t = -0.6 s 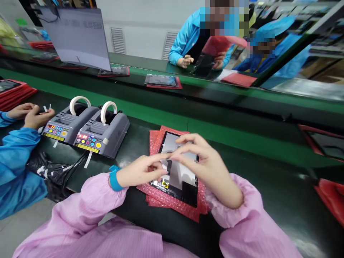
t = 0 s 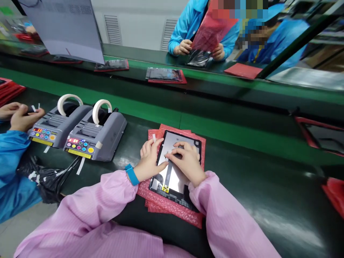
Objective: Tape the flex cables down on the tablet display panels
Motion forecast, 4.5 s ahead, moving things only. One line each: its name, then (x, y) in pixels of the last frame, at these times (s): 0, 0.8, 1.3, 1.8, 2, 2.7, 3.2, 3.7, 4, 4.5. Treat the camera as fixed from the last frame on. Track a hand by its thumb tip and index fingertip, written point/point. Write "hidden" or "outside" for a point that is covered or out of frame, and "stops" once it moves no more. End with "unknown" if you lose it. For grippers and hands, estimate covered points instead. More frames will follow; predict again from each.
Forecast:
tablet display panel on red bubble bags: (177, 169) (177, 169) (177, 169) (181, 170) (188, 169) (185, 85) stops
tablet display panel on pink bubble bag: (327, 138) (327, 138) (327, 138) (327, 138) (327, 138) (327, 138) outside (238, 125) (201, 167) (196, 176)
small white tape strip: (154, 138) (180, 150) (181, 153) (181, 153) hidden hidden hidden hidden hidden hidden
left hand: (167, 163)/(163, 140) (173, 154)/(175, 147) (177, 161)/(181, 152) (162, 165)/(157, 146) (170, 165)/(159, 145) (149, 126)/(143, 119) (163, 132)/(163, 129) (196, 131)/(193, 131) (181, 155)/(179, 151) (161, 151)/(157, 143)
right hand: (166, 153)/(170, 155) (188, 147)/(189, 154) (181, 149)/(185, 154) (200, 172)/(199, 177) (195, 163)/(191, 167) (224, 99)/(221, 105) (267, 116)/(255, 121) (212, 143)/(209, 126) (211, 157)/(208, 163) (218, 174)/(212, 161)

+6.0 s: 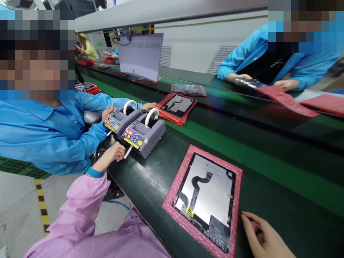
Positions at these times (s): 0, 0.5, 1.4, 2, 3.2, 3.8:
tablet display panel on pink bubble bag: (207, 198) (207, 198) (207, 198) (207, 198) (207, 198) (211, 181)
small white tape strip: (128, 152) (95, 128) (194, 183) (196, 181) hidden hidden
left hand: (121, 144)/(123, 151) (107, 129)/(101, 130) (182, 185)/(196, 171) (181, 190)/(199, 185) (202, 188)/(211, 182) (194, 172)/(204, 166)

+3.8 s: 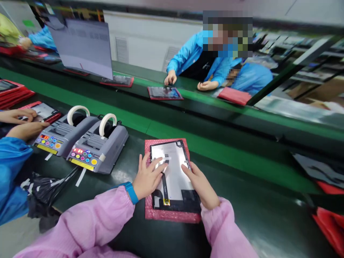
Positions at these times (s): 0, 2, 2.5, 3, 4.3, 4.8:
tablet display panel on pink bubble bag: (173, 176) (154, 119) stops
tablet display panel on red bubble bag: hidden (170, 184) (156, 185) stops
small white tape strip: (81, 177) (81, 177) (83, 175) (13, 153) hidden (154, 165)
left hand: (158, 174)/(166, 165) (160, 193)/(155, 166) (73, 184)/(79, 186) (54, 160)/(37, 162) (135, 195)/(142, 180) (138, 176)/(146, 168)
right hand: (180, 163)/(178, 162) (201, 236)/(183, 228) unknown

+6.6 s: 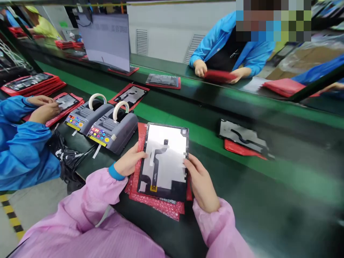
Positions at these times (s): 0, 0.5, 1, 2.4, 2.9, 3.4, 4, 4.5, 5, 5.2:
tablet display panel on red bubble bag: (164, 161) (167, 118) (119, 96) stops
tablet display panel on folded red bag: (245, 138) (245, 138) (245, 138) hidden hidden (276, 214) stops
small white tape strip: hidden hidden (97, 151) (97, 151) (81, 141) (55, 132) (135, 153) (143, 152) (151, 152) (155, 150)
left hand: (150, 156)/(151, 143) (148, 140)/(151, 135) (135, 160)/(136, 163) (107, 167)/(112, 164) (82, 146)/(86, 152) (87, 141)/(83, 137) (136, 174)/(141, 157) (138, 177)/(148, 163) (138, 164)/(146, 150) (142, 161)/(149, 150)
right hand: (184, 159)/(184, 153) (184, 113)/(185, 114) (185, 110)/(187, 110) unknown

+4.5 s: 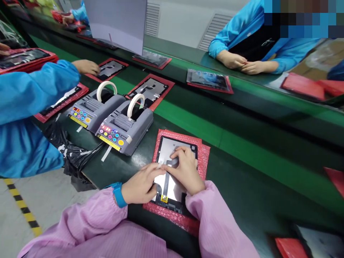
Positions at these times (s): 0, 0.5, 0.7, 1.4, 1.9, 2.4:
small white tape strip: (161, 158) (169, 157) (173, 155) (176, 156) hidden hidden
left hand: (153, 184)/(166, 172) (155, 171)/(165, 157) (159, 168)/(168, 156) (168, 167)/(178, 160) (174, 170)/(180, 160) (167, 161)/(170, 147)
right hand: (164, 161)/(170, 158) (177, 155)/(176, 159) (180, 154)/(179, 156) (178, 156)/(179, 160) (202, 168)/(205, 168) (205, 167)/(198, 163)

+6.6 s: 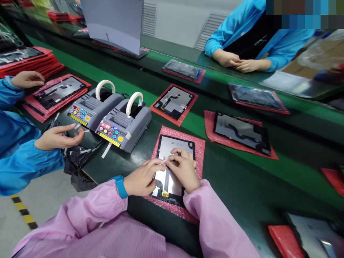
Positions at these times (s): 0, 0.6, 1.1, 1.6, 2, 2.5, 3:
tablet display panel on red bubble bag: (242, 133) (242, 133) (242, 133) (242, 133) (225, 115) outside outside
left hand: (152, 180)/(166, 170) (153, 169)/(162, 155) (166, 164)/(178, 157) (176, 169)/(180, 156) (174, 167)/(180, 156) (173, 166)/(178, 156) (160, 163)/(163, 150)
right hand: (165, 159)/(166, 162) (176, 156)/(176, 159) (177, 151)/(178, 155) (220, 141)/(220, 132) (231, 130)/(228, 127) outside (261, 249)/(258, 226)

